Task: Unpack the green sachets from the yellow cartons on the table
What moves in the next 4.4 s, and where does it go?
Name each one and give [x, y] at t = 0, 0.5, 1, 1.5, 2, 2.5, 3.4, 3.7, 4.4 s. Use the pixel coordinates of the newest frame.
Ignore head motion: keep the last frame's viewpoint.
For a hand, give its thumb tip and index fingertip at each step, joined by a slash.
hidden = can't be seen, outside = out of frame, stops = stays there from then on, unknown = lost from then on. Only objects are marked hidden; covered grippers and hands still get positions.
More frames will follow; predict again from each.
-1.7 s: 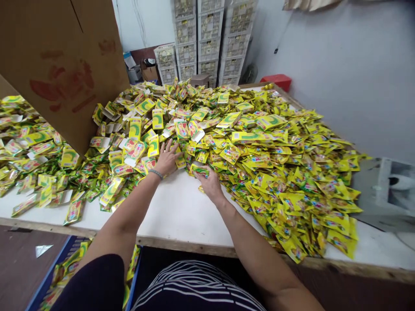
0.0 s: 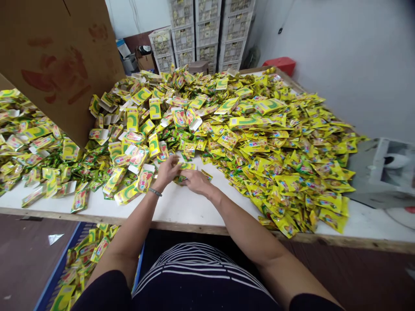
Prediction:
bunch of green sachets: [181, 179] [204, 157] [204, 156] [200, 161] [192, 164] [187, 167] hidden hidden hidden
yellow carton: [188, 168] [188, 164] [184, 160] [183, 177] [185, 179] [181, 182] [176, 180] [178, 178] [179, 180]
left hand: [179, 164]/[180, 159] [178, 172]/[186, 163] [184, 166]/[184, 161] [182, 173]/[183, 170] [192, 179]/[191, 171] [187, 178]/[187, 171] [179, 170]/[174, 166] stops
right hand: [181, 181]/[177, 180] [198, 158]/[201, 155] [198, 155]/[203, 155] [196, 162]/[201, 163] [189, 162]/[195, 163] [189, 167]/[192, 169] [179, 172]/[182, 175] [182, 170]/[181, 164] [184, 170]/[184, 170]

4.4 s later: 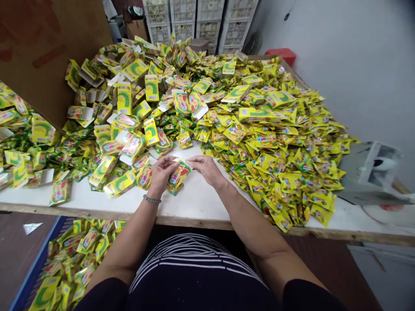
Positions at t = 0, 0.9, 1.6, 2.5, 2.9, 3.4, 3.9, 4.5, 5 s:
yellow carton: [174, 187] [174, 187] [175, 183] [174, 177] [177, 177] [181, 174] [167, 179] stops
bunch of green sachets: hidden hidden hidden hidden hidden [208, 166] [206, 167] [222, 157] [214, 157]
small yellow sachet: hidden [201, 172] [201, 172] [201, 172] [201, 172] [201, 172] [203, 171] [206, 170] [203, 161]
right hand: [186, 163]/[184, 163] [212, 171]/[206, 167] [208, 172]/[207, 172] [222, 152]/[220, 152] [227, 148]/[220, 149] [209, 159]/[209, 161] [204, 167]/[209, 165] [215, 157]/[219, 152] [211, 158]/[212, 154]

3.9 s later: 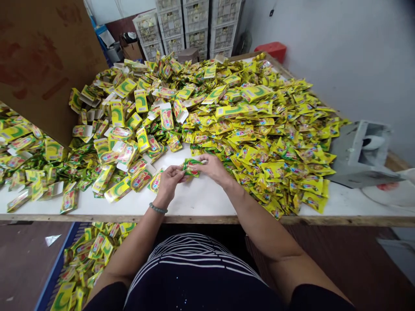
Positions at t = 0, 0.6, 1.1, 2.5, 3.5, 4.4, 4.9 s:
yellow carton: [157, 181] [157, 181] [157, 181] [167, 183] [176, 187] [179, 188] [171, 185]
bunch of green sachets: [192, 166] [207, 155] [200, 156] [192, 166] [189, 168] hidden hidden
small yellow sachet: [188, 169] [193, 168] [184, 160] [173, 167] stops
left hand: [188, 170]/[182, 169] [191, 161]/[185, 161] [188, 158]/[181, 154] [174, 185]/[162, 179] [181, 181]/[178, 179] [183, 181]/[181, 176] [173, 174]/[168, 168]
right hand: [190, 166]/[196, 163] [200, 155]/[205, 151] [196, 157]/[198, 153] [187, 167]/[191, 168] [184, 172]/[188, 172] [179, 172]/[180, 179] [175, 175]/[175, 176]

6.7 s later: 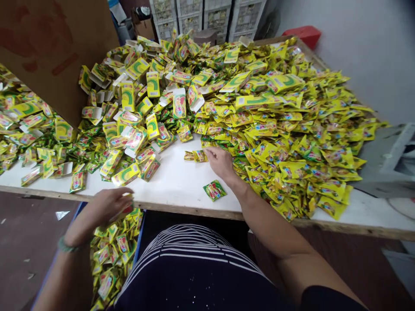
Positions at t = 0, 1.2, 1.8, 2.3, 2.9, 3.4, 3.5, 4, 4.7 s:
green sachet: [215, 190] [190, 171] [191, 168] [193, 167] hidden hidden hidden hidden hidden
yellow carton: [149, 168] [149, 168] [147, 160] [185, 177] [184, 180] [184, 179] [179, 174] [179, 180] [180, 182]
left hand: [137, 195]/[136, 193] [191, 164]/[187, 165] [160, 167]/[152, 159] [188, 172]/[186, 172] [191, 178]/[190, 171] [189, 173]/[181, 162] [184, 169]/[175, 158] [183, 169]/[173, 162] [181, 170]/[176, 163]
right hand: [202, 152]/[197, 150] [189, 162]/[197, 166] [189, 164]/[192, 162] [192, 163]/[193, 160] [191, 163]/[192, 165] [190, 162]/[184, 163] [188, 163]/[185, 161] [184, 168]/[180, 166] [185, 173]/[178, 167]

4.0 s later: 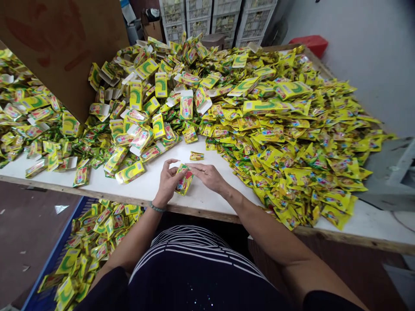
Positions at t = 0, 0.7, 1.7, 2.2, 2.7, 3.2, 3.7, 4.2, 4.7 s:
small yellow sachet: [196, 156] [196, 156] [196, 156] [195, 157] [187, 160] [182, 161] [187, 157] [181, 159] [181, 158]
bunch of green sachets: hidden hidden hidden hidden hidden [197, 162] [195, 165] [196, 159] [188, 160]
left hand: [188, 169]/[178, 162] [186, 170]/[181, 163] [116, 200]/[112, 193] [192, 156]/[196, 153] [189, 161]/[185, 161] [187, 159]/[183, 159] [191, 160]/[187, 158] [188, 159]/[182, 157] [189, 158]/[185, 158]
right hand: [189, 168]/[184, 166] [189, 173]/[183, 166] [210, 149]/[205, 141] [209, 149]/[205, 146] [211, 136]/[208, 139] [198, 161]/[198, 158] [194, 158]/[194, 159] [191, 158]/[203, 161] [189, 155]/[197, 159]

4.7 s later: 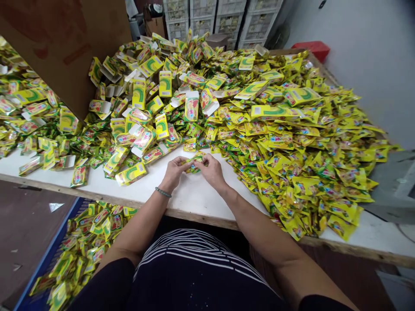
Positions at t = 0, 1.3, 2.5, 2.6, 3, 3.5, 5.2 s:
bunch of green sachets: [194, 164] hidden [202, 160] [203, 159] [200, 159] hidden hidden
yellow carton: [153, 155] [176, 170] [192, 174] [192, 173] [194, 175] [189, 170] [184, 177]
left hand: [195, 162]/[191, 162] [179, 178]/[171, 167] [196, 171]/[194, 163] [200, 172]/[196, 164] [198, 169]/[198, 164] [190, 160]/[186, 153] [186, 164]/[184, 161]

